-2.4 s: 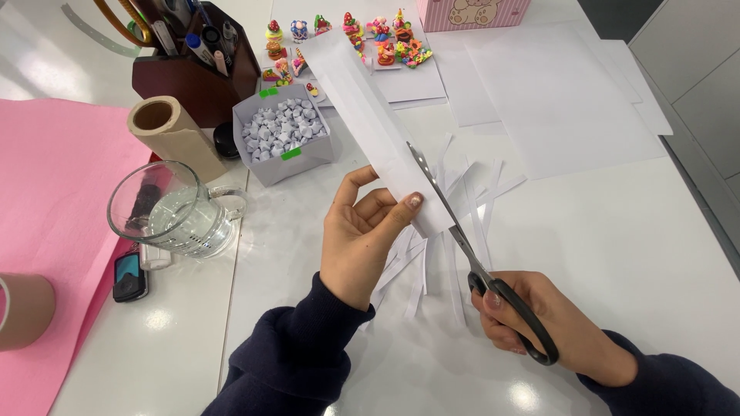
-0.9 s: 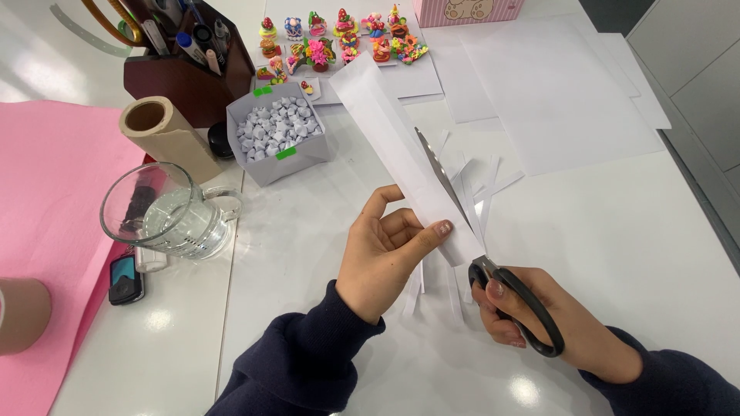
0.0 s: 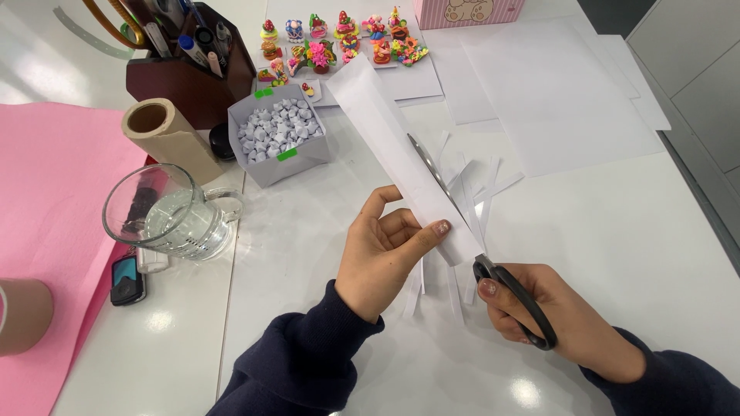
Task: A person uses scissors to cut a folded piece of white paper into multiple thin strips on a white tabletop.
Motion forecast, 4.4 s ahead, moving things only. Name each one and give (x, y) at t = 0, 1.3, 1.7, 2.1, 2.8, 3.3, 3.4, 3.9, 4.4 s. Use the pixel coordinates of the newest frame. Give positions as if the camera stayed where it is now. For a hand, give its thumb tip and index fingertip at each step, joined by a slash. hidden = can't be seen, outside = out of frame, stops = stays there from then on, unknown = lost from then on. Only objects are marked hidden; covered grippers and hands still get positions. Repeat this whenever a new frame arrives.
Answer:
folded white paper: (405, 162) (429, 213) (440, 219) (440, 225) (433, 221) stops
left hand: (443, 225)/(423, 200) (421, 203)/(421, 214) (434, 212)/(422, 235) (434, 212)/(420, 236) (430, 211)/(417, 236) (430, 212)/(417, 236) (431, 210)/(420, 233) (430, 212)/(413, 238) (430, 210)/(411, 236)
right hand: (477, 280)/(517, 309) (487, 287)/(513, 319) (490, 283)/(509, 331) (489, 281)/(513, 332) (481, 283)/(513, 311) stops

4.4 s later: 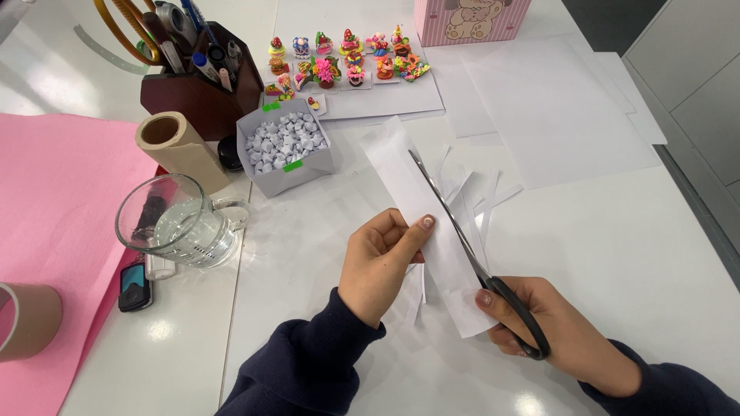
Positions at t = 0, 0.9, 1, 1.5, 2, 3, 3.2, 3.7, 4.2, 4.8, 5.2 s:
black-handled scissors: (475, 263) (485, 255) (487, 256) (484, 253) (483, 254) (488, 239) (514, 227) (556, 218) (557, 219) (474, 270) (468, 273)
folded white paper: (430, 228) (460, 259) (461, 261) (461, 260) (456, 258) (447, 246) (431, 230) (448, 223) (456, 194) (366, 139) (377, 149)
left hand: (429, 220)/(410, 245) (458, 243)/(433, 270) (459, 244)/(440, 270) (459, 245)/(442, 267) (458, 244)/(441, 267) (442, 230)/(424, 254) (427, 220)/(410, 246) (451, 244)/(435, 252) (467, 264)/(458, 262) (401, 205)/(400, 205) (407, 208)/(404, 211)
right hand: (474, 293)/(508, 321) (489, 282)/(518, 324) (490, 280)/(520, 322) (487, 281)/(520, 322) (484, 282)/(518, 316) (492, 268)/(527, 320) (486, 276)/(514, 299) (490, 273)/(528, 274) (507, 251)/(516, 280) (497, 312)/(483, 339) (486, 312)/(486, 339)

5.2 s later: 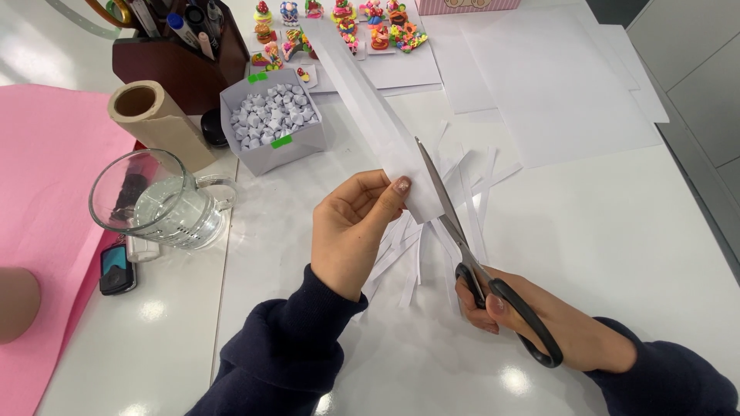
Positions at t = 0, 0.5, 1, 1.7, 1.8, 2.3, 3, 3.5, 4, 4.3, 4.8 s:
folded white paper: (372, 120) (367, 113) (368, 115) (363, 115) (362, 118) (359, 119) (351, 112) (352, 115) (346, 134) (354, 135) (378, 156)
left hand: (404, 185)/(401, 188) (403, 184)/(400, 187) (404, 185)/(403, 188) (400, 181)/(399, 185) (399, 181)/(398, 186) (397, 180)/(396, 183) (395, 180)/(394, 183) (389, 175)/(394, 181) (366, 164)/(374, 176) (375, 168)/(380, 182) (400, 182)/(395, 203)
right hand: (486, 293)/(483, 319) (487, 297)/(483, 318) (483, 289)/(484, 318) (477, 291)/(494, 315) (476, 290)/(495, 313) (475, 289)/(483, 313) (472, 287)/(494, 311) (469, 288)/(498, 314) (464, 300)/(492, 319) (468, 294)/(491, 317) (474, 288)/(494, 316)

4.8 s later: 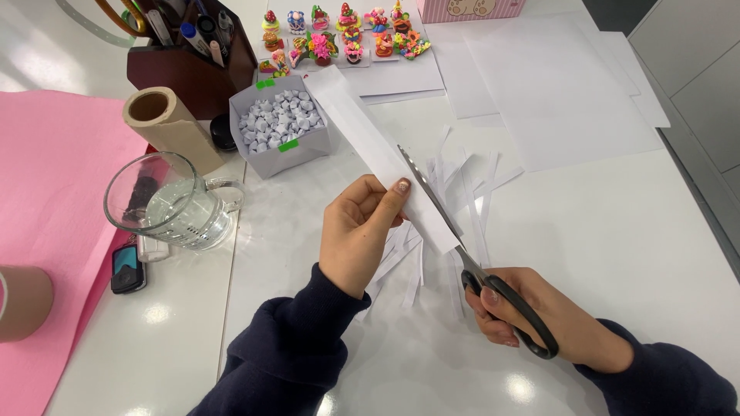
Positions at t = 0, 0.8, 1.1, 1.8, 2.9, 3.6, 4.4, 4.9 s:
folded white paper: (382, 159) (400, 171) (396, 169) (395, 168) (396, 175) (396, 194) (433, 221) (432, 221)
left hand: (404, 185)/(398, 205) (419, 198)/(407, 224) (419, 198)/(407, 222) (417, 196)/(405, 220) (378, 170)/(390, 199) (384, 176)/(391, 208) (422, 198)/(415, 236) (422, 198)/(408, 238)
right hand: (475, 289)/(496, 316) (476, 285)/(497, 313) (474, 284)/(489, 312) (470, 286)/(498, 309) (468, 288)/(499, 314) (467, 293)/(490, 319) (475, 285)/(498, 332) (476, 281)/(500, 325)

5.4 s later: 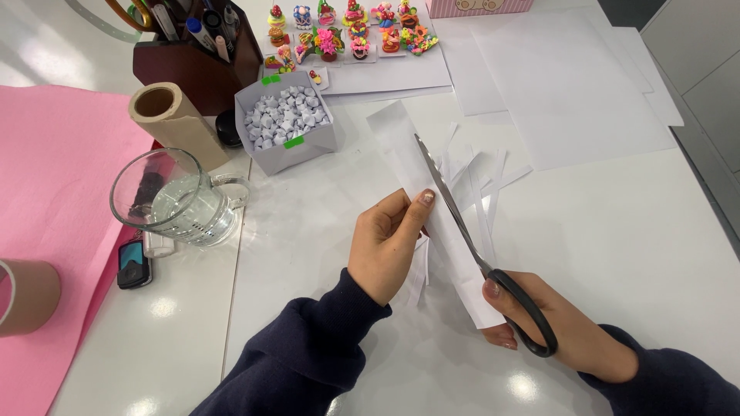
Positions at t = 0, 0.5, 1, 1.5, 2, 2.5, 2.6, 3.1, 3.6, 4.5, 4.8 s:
black-handled scissors: (478, 258) (477, 257) (475, 256) (474, 256) (479, 246) (480, 248) (479, 248) (479, 247) (480, 249) (497, 228) (535, 211)
folded white paper: (437, 215) (434, 214) (432, 214) (432, 214) (456, 234) (460, 239) (459, 240) (457, 237) (457, 239) (449, 229) (448, 207)
left hand: (428, 194)/(420, 232) (426, 193)/(418, 232) (425, 192)/(421, 229) (425, 191)/(417, 233) (445, 207)/(426, 248) (448, 208)/(436, 249) (448, 208)/(442, 248) (447, 208)/(438, 250) (449, 208)/(437, 251) (440, 204)/(427, 246) (439, 203)/(435, 226)
right hand: (478, 279)/(511, 322) (476, 281)/(517, 306) (475, 282)/(511, 312) (473, 281)/(517, 305) (481, 273)/(521, 309) (481, 270)/(514, 313) (480, 270)/(514, 309) (479, 271)/(505, 314) (477, 273)/(504, 311) (476, 272)/(507, 294) (477, 274)/(513, 274)

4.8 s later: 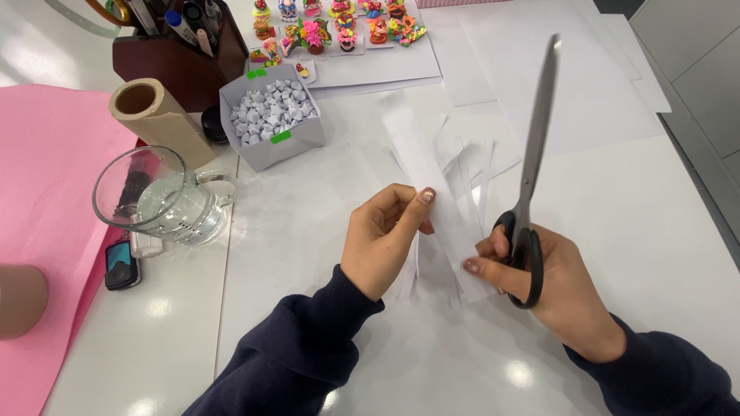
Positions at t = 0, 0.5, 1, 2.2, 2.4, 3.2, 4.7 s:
black-handled scissors: (524, 200) (535, 195) (471, 240) (460, 248) stops
folded white paper: (437, 199) (444, 161) (348, 107) (364, 111) (363, 112) (364, 113) (345, 117)
left hand: (428, 195)/(425, 218) (461, 229)/(453, 232) (387, 167)/(386, 171) (396, 173)/(395, 174) (396, 174)/(395, 175) (397, 174)/(394, 176) (388, 168)/(387, 176)
right hand: (468, 265)/(503, 264) (494, 231)/(504, 255) (495, 281)/(480, 310) (481, 289)/(478, 315) (477, 289)/(479, 317) (475, 282)/(480, 316) (468, 281)/(480, 308)

